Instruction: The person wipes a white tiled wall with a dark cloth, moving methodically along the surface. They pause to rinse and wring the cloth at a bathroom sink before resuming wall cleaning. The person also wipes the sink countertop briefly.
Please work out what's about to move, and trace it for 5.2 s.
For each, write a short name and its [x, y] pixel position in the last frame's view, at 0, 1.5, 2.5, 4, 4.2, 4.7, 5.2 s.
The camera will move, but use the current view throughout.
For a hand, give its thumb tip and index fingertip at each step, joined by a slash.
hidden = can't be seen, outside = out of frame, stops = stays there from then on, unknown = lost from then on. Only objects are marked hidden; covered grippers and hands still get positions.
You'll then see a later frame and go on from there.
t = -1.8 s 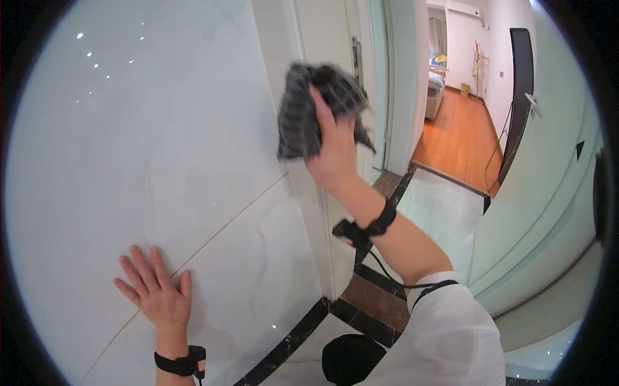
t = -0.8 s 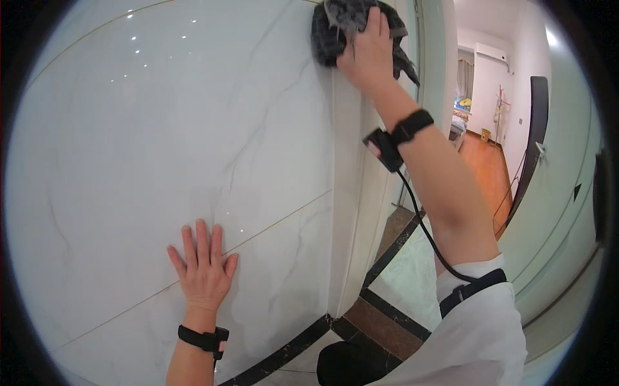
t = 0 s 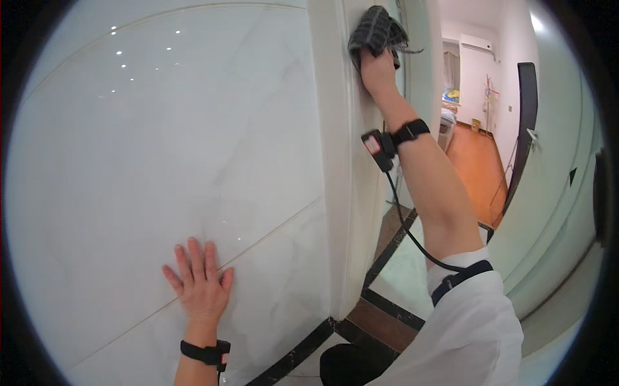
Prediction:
dark gray checked cloth: [378, 35] [555, 221] hidden hidden hidden hidden hidden
left hand: [225, 265]/[205, 241] [260, 261]/[251, 208] [414, 188]/[425, 172] [481, 222]/[478, 208] [472, 225]/[467, 213] [465, 210]/[463, 201] [483, 233]/[482, 220]
right hand: [361, 47]/[365, 37] [567, 252]/[555, 216] unknown

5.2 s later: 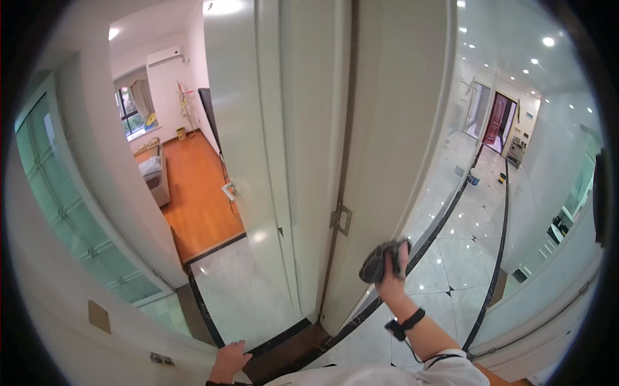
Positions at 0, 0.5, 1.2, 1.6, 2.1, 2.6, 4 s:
dark gray checked cloth: [384, 262] [278, 302] [327, 168] [322, 273] [318, 109] [315, 214] [450, 119]
left hand: [253, 356]/[244, 342] [270, 309]/[280, 299] [338, 178]/[309, 153] [330, 276]/[306, 265] [346, 114]/[302, 81] [325, 218]/[301, 192] [404, 194]/[395, 153]
right hand: [381, 266]/[389, 249] [295, 335]/[282, 302] [405, 153]/[434, 123] [416, 152]/[438, 121] [418, 161]/[442, 128] [405, 170]/[429, 136] [442, 139]/[465, 112]

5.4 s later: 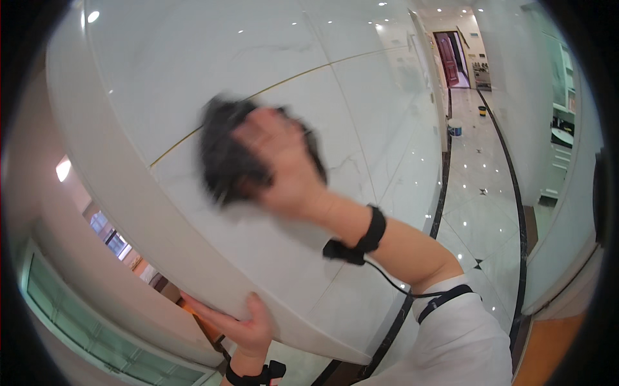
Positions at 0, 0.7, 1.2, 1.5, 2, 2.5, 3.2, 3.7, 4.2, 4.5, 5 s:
dark gray checked cloth: [247, 151] [336, 82] [318, 83] [370, 144] [331, 283] [326, 107] [358, 322] [339, 249] [395, 148] [407, 218] [366, 304]
left hand: [245, 300]/[182, 291] [244, 304]/[180, 296] [241, 300]/[181, 287] [242, 298]/[182, 287] [240, 291]/[178, 281] [243, 294]/[182, 284] [241, 294]/[177, 280] [248, 297]/[178, 283] [229, 306]/[168, 307] [210, 313]/[161, 318] [219, 301]/[172, 306]
right hand: [243, 185]/[237, 131] [316, 84]/[332, 71] [312, 90]/[331, 73] [363, 140]/[372, 139] [319, 298]/[345, 272] [316, 112]/[338, 93] [358, 313]/[349, 319] [329, 253]/[347, 234] [389, 147]/[393, 147] [406, 209]/[399, 220] [365, 289]/[362, 302]

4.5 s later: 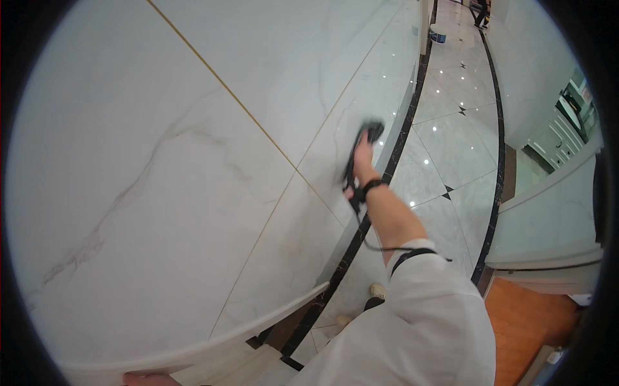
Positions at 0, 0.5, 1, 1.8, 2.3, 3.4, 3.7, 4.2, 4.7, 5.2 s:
dark gray checked cloth: [367, 141] [306, 259] [194, 189] [387, 19] hidden [376, 138] [379, 113] hidden hidden [355, 16]
left hand: [118, 373]/[97, 383] [118, 358]/[95, 369] [126, 349]/[97, 360] [128, 369]/[123, 363] [132, 366]/[133, 360] [142, 371]/[140, 358] [141, 371]/[145, 363] [138, 343]/[133, 338] [138, 341]/[125, 341] [138, 359]/[127, 352]
right hand: [365, 131]/[355, 141] [303, 243]/[303, 252] [200, 219]/[179, 163] [381, 14]/[381, 20] unknown

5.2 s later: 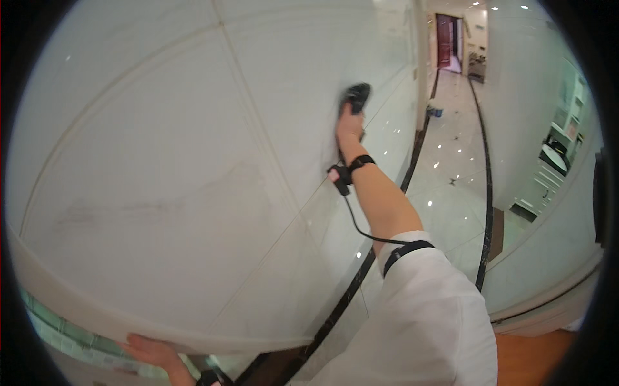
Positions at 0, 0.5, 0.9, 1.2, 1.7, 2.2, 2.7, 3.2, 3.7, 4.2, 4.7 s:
dark gray checked cloth: [354, 104] [302, 311] [282, 326] [433, 290] [406, 299] [349, 327] [344, 316] [350, 302] [354, 304] [358, 254] [360, 280]
left hand: [129, 334]/[118, 328] [118, 332]/[118, 330] [118, 326]/[114, 322] [116, 326]/[112, 322] [118, 325]/[110, 323] [346, 337]/[340, 326] [318, 338]/[313, 334] [337, 309]/[325, 297] [326, 308]/[326, 300] [306, 279]/[304, 270] [324, 297]/[326, 295]
right hand: [346, 105]/[354, 107] [292, 308]/[298, 312] [275, 313]/[274, 324] [408, 302]/[411, 300] [407, 302]/[409, 300] [361, 323]/[346, 312] [370, 304]/[343, 282] [353, 291]/[337, 285] [380, 293]/[373, 287] [409, 220]/[389, 200] [398, 258]/[393, 261]

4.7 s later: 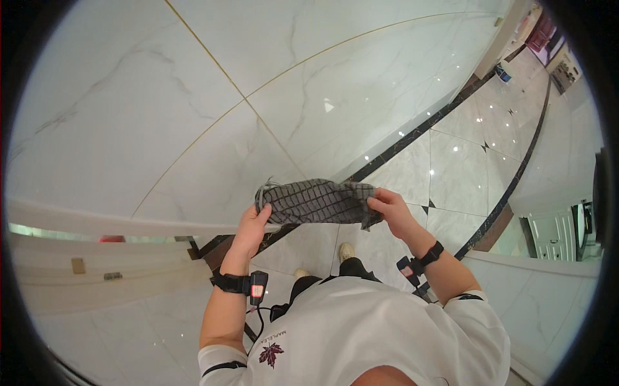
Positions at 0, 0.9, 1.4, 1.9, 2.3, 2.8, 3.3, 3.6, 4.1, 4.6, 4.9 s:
dark gray checked cloth: [317, 202] [313, 218] [319, 238] [316, 227] [302, 219] [281, 221] [284, 234] [295, 245] [421, 188] [510, 35] outside
left hand: [270, 206]/[275, 203] [250, 211]/[252, 202] [271, 233]/[269, 218] [265, 227]/[263, 222] [293, 212]/[294, 210] [269, 207]/[290, 207] [286, 246]/[278, 207] [284, 239]/[285, 226] [281, 176]/[279, 168] [347, 86]/[346, 71] [356, 40]/[354, 31]
right hand: [372, 199]/[366, 198] [395, 200]/[387, 202] [359, 239]/[360, 216] [372, 227]/[371, 222] [302, 222]/[307, 207] [280, 231]/[294, 193] [281, 243]/[287, 228] [293, 251]/[295, 235] [428, 184]/[422, 181] [506, 39]/[511, 33] unknown

